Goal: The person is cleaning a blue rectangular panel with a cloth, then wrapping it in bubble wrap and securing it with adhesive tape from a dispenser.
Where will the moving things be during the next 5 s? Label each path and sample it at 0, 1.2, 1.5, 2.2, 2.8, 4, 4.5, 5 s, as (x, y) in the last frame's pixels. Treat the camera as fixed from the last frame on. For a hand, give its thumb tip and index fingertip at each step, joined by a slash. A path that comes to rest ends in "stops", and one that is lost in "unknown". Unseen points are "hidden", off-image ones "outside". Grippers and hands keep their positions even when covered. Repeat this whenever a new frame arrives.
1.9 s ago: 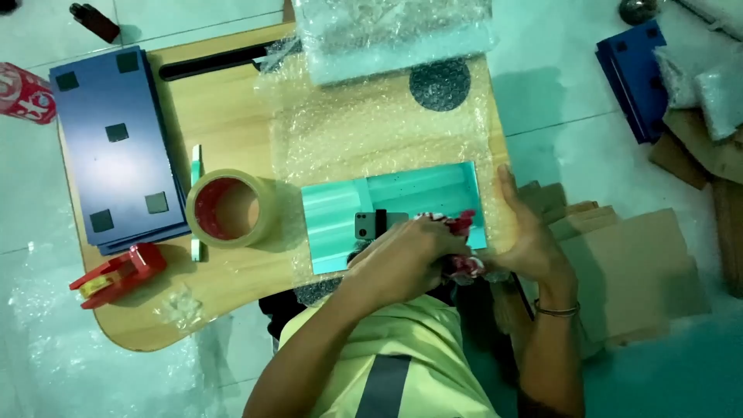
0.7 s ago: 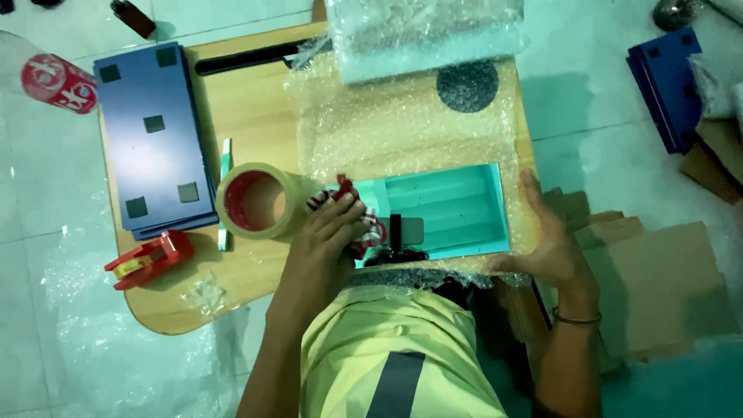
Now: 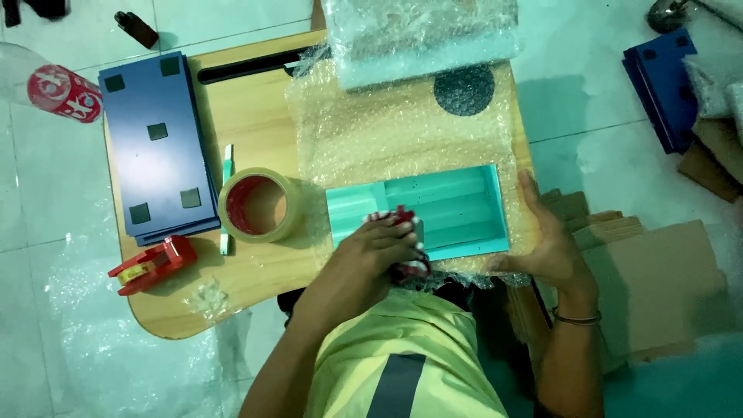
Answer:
red and white checked cloth: (401, 240) (434, 198) (377, 210) (317, 247) (214, 110) stops
left hand: (400, 263)/(414, 256) (428, 221)/(440, 207) (373, 229)/(389, 217) (316, 277)/(330, 251) (327, 227)/(306, 162) (357, 282)/(363, 200) (356, 287)/(368, 194) (351, 272)/(371, 197)
right hand: (484, 273)/(522, 170) (479, 275)/(518, 174) (477, 272)/(517, 176) (482, 274)/(515, 182) (482, 276)/(520, 181) (491, 263)/(448, 174) (490, 261)/(462, 172) (492, 254)/(469, 166)

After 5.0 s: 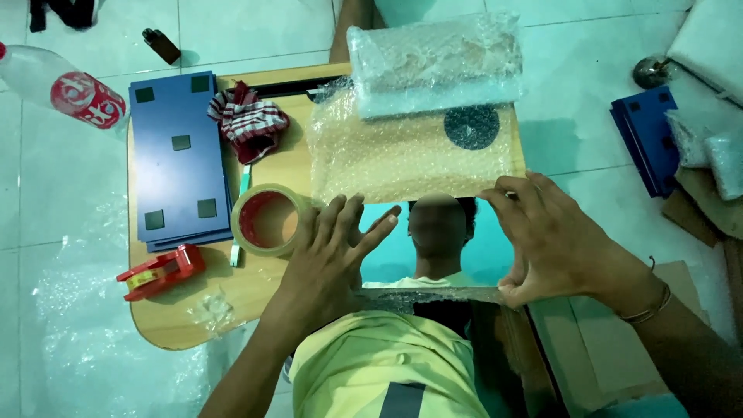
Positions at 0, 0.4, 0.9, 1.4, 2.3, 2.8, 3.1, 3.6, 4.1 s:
blue-backed rectangular mirror panel: (432, 244) (440, 223) (439, 218) (450, 214) (432, 285) (422, 263) (418, 213) (452, 235) (450, 237)
clear bubble wrap sheet: (416, 188) (418, 171) (418, 163) (412, 182) (426, 199) (426, 199) (426, 199) (403, 185) (415, 183)
left hand: (358, 289)/(386, 215) (370, 301)/(382, 216) (457, 352)/(466, 303) (441, 314)/(459, 286) (304, 209)/(385, 196) (362, 305)/(424, 227) (363, 309)/(400, 200) (400, 315)/(427, 214) (400, 314)/(427, 218)
right hand: (498, 276)/(481, 192) (520, 265)/(508, 175) (519, 264)/(510, 167) (529, 267)/(517, 168) (553, 218)/(565, 229) (509, 181)/(527, 216) (508, 279)/(580, 216) (472, 307)/(486, 294) (471, 300)/(474, 295)

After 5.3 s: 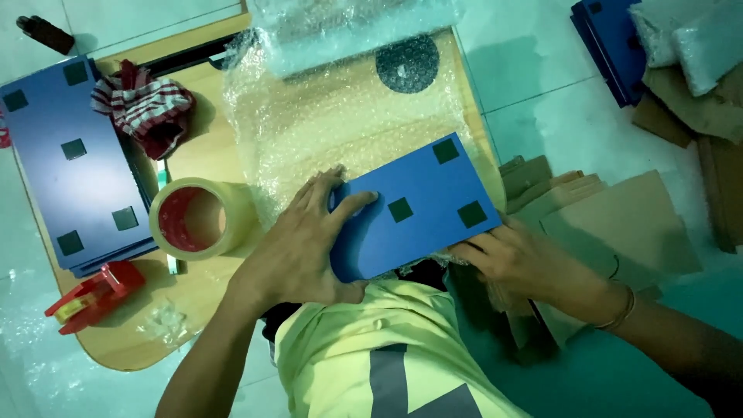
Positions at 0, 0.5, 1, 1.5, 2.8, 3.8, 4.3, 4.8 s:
blue-backed rectangular mirror panel: (399, 211) (399, 213) (397, 216) (394, 214) (388, 216) (384, 226) (394, 211) (379, 223)
clear bubble wrap sheet: (354, 145) (356, 146) (356, 147) (357, 145) (354, 146) (360, 153) (357, 153) (357, 160)
left hand: (357, 295)/(372, 193) (355, 296)/(372, 195) (354, 298)/(371, 197) (349, 298)/(367, 198) (346, 303)/(362, 201) (335, 316)/(354, 216) (353, 287)/(366, 199) (341, 294)/(360, 209)
right hand: (480, 254)/(446, 245) (475, 257)/(464, 249) (476, 260)/(470, 250) (482, 250)/(474, 238) (466, 273)/(463, 263) (457, 247)/(466, 221) (468, 262)/(476, 255) (452, 264)/(446, 174)

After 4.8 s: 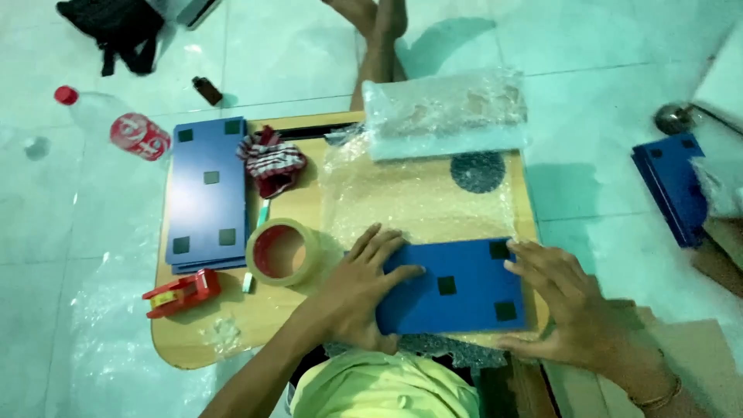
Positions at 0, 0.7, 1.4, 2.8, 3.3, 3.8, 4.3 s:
red and white checked cloth: (272, 160) (272, 160) (296, 159) (379, 296) (403, 271) (463, 264) (445, 315)
left hand: (391, 341)/(425, 271) (385, 328)/(400, 273) (298, 162)/(306, 152) (372, 332)/(399, 306) (399, 306)/(425, 278) (457, 300)/(481, 279) (411, 350)/(452, 338)
right hand: (496, 346)/(506, 260) (494, 346)/(484, 247) (503, 351)/(491, 251) (494, 345)/(490, 241) stops

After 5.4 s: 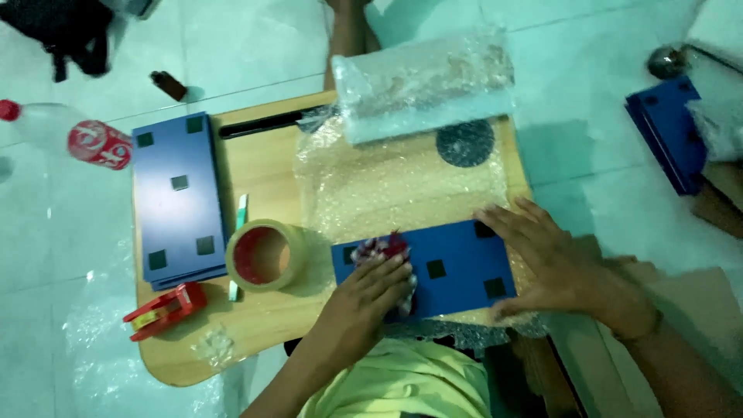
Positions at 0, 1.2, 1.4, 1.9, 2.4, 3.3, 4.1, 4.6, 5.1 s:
red and white checked cloth: (385, 267) (375, 301) (346, 268) (380, 272) (387, 250) (347, 265) (406, 244) (420, 245) (383, 256)
left hand: (379, 316)/(412, 276) (345, 342)/(389, 322) (334, 314)/(370, 277) (378, 312)/(403, 279) (391, 285)/(411, 253) (351, 295)/(368, 269) (402, 260)/(432, 245) (421, 279)/(443, 250) (386, 298)/(399, 264)
right hand: (491, 322)/(479, 214) (488, 324)/(475, 212) (490, 322)/(478, 212) (489, 319)/(477, 211) (490, 324)/(475, 213) (512, 322)/(497, 220) (474, 353)/(473, 342) (477, 353)/(477, 347) (477, 365)/(475, 355)

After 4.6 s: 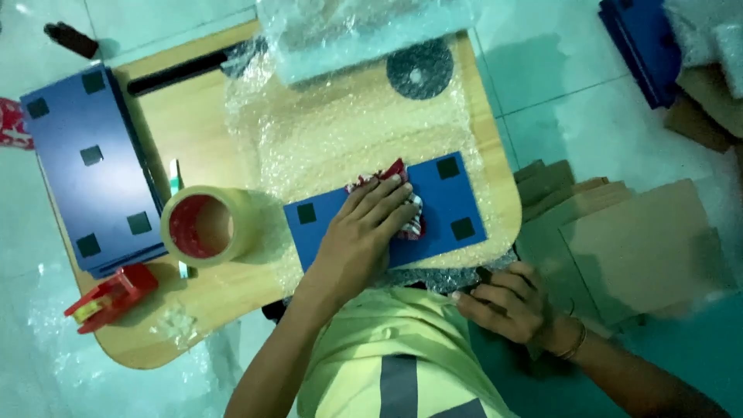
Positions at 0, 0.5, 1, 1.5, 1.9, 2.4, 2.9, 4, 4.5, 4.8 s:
red and white checked cloth: (390, 200) (346, 221) (148, 188) (156, 195) stops
clear bubble wrap sheet: (360, 153) (360, 153) (360, 153) (368, 158) (368, 159) (363, 165) (367, 161) (378, 159) (379, 158) (374, 160)
left hand: (395, 236)/(415, 202) (355, 267)/(361, 232) (163, 211)/(151, 165) (438, 312)/(441, 288) (440, 303)/(447, 282) (440, 291)/(444, 288) (451, 301)/(449, 285) (464, 296)/(469, 276) (467, 299)/(472, 281) (471, 300)/(466, 285)
right hand: (460, 301)/(460, 296) (461, 310)/(459, 301) (458, 310)/(456, 293) (463, 309)/(464, 299) (463, 306)/(466, 299) (452, 292)/(463, 299) (456, 312)/(454, 303) (460, 328)/(458, 322) (455, 310)/(452, 313) (478, 288)/(471, 301)

